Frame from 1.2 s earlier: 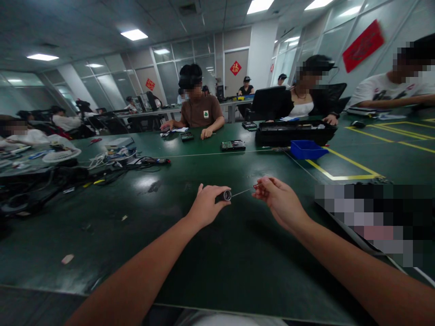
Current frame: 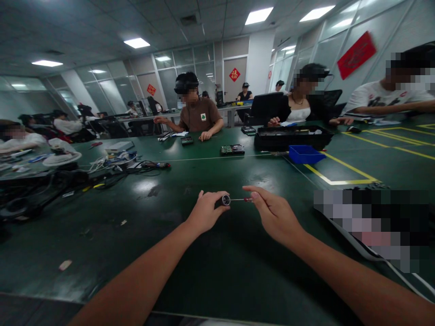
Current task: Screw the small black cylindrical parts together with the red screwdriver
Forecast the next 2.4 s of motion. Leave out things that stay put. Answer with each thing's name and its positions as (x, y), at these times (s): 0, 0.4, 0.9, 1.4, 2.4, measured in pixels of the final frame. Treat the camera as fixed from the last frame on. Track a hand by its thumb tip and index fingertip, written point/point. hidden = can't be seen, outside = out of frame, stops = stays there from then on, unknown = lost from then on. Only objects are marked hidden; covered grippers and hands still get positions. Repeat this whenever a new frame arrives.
red screwdriver: (247, 200) (253, 190) (250, 192) (248, 192) (265, 179)
black cylindrical housing: (224, 201) (223, 196) (223, 200) (224, 201) (233, 207)
small round black and silver insert: (226, 200) (225, 196) (226, 200) (226, 201) (262, 223)
left hand: (227, 206)/(230, 197) (225, 202)/(228, 191) (225, 205)/(229, 195) (225, 206)/(229, 195) (243, 212)/(240, 204)
right hand: (252, 194)/(242, 188) (260, 179)/(256, 186) (255, 184)/(251, 189) (253, 186)/(250, 188) (267, 182)/(268, 174)

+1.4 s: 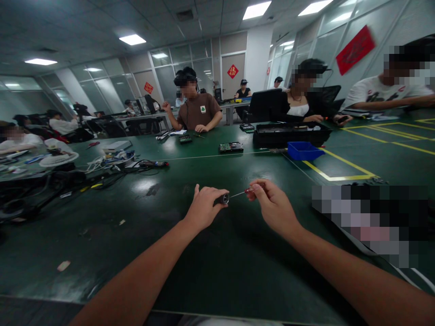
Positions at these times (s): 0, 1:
red screwdriver: (247, 190) (264, 177)
black cylindrical housing: (223, 199) (232, 205)
small round black and silver insert: (226, 199) (262, 220)
left hand: (225, 204)/(229, 193) (242, 210)/(239, 202)
right hand: (252, 183)/(249, 186) (266, 179)/(266, 172)

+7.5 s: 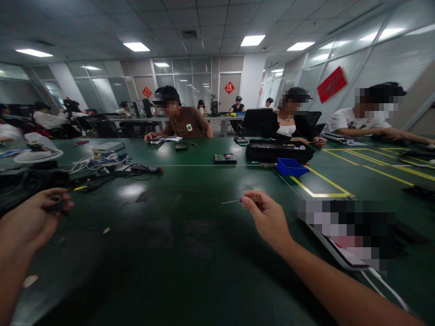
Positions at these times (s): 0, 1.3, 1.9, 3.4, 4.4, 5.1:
red screwdriver: (241, 200) (242, 204) (241, 207) (242, 202) (246, 200) (252, 195)
black cylindrical housing: (57, 205) (216, 210) (217, 211) (218, 209) (217, 211) (223, 212)
small round black and silver insert: hidden (218, 209) (220, 210) (220, 209) (225, 220) hidden
left hand: (66, 198)/(67, 194) (220, 217)/(225, 206) (221, 218)/(226, 206) (222, 216)/(225, 203) (218, 216)/(224, 205) (228, 217)/(229, 209)
right hand: (243, 199)/(242, 196) (246, 200)/(242, 199) (244, 204)/(240, 202) (245, 195)/(242, 199) (252, 190)/(250, 195) (262, 190)/(257, 192)

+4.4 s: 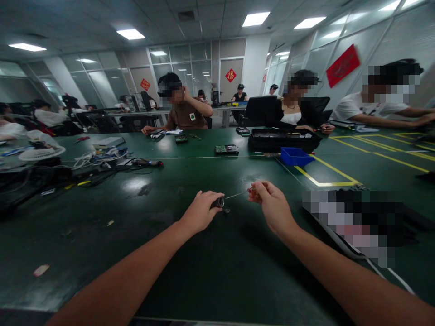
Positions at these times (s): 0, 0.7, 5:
red screwdriver: (247, 191) (254, 185) (248, 190)
left hand: (220, 208)/(225, 196) (230, 208)/(230, 200) unknown
right hand: (254, 180)/(251, 186) (264, 180)/(259, 182) (254, 182)/(249, 185)

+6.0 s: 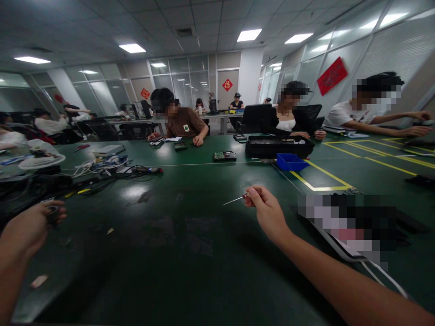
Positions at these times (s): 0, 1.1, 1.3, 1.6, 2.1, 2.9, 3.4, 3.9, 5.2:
black cylindrical housing: (52, 215) (220, 211) (219, 209) stops
left hand: (60, 204)/(70, 202) (225, 218)/(229, 209) (225, 215)/(228, 204) (224, 214)/(227, 203) (225, 215)/(227, 205) (223, 212)/(226, 202) (225, 214)/(226, 203) (226, 215)/(227, 204) (222, 212)/(225, 202)
right hand: (249, 188)/(246, 192) (248, 191)/(245, 194) (249, 192)/(244, 194) (244, 197)/(243, 200) (247, 197)/(241, 200) (254, 185)/(251, 191) (242, 197)/(244, 203) (246, 196)/(241, 200) (243, 194)/(241, 197)

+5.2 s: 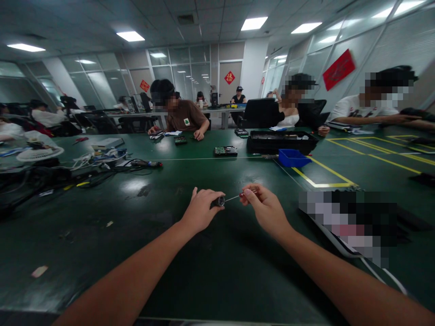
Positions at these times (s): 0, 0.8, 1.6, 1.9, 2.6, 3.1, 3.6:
black cylindrical housing: (218, 202) (217, 202) (218, 202) (217, 203) (218, 204) (208, 187) (216, 195)
left hand: (222, 207)/(225, 197) (221, 208)/(225, 198) (221, 207)/(224, 197) (221, 209)/(224, 198) (221, 210)/(224, 199) (214, 189)/(214, 183) (222, 200)/(222, 195)

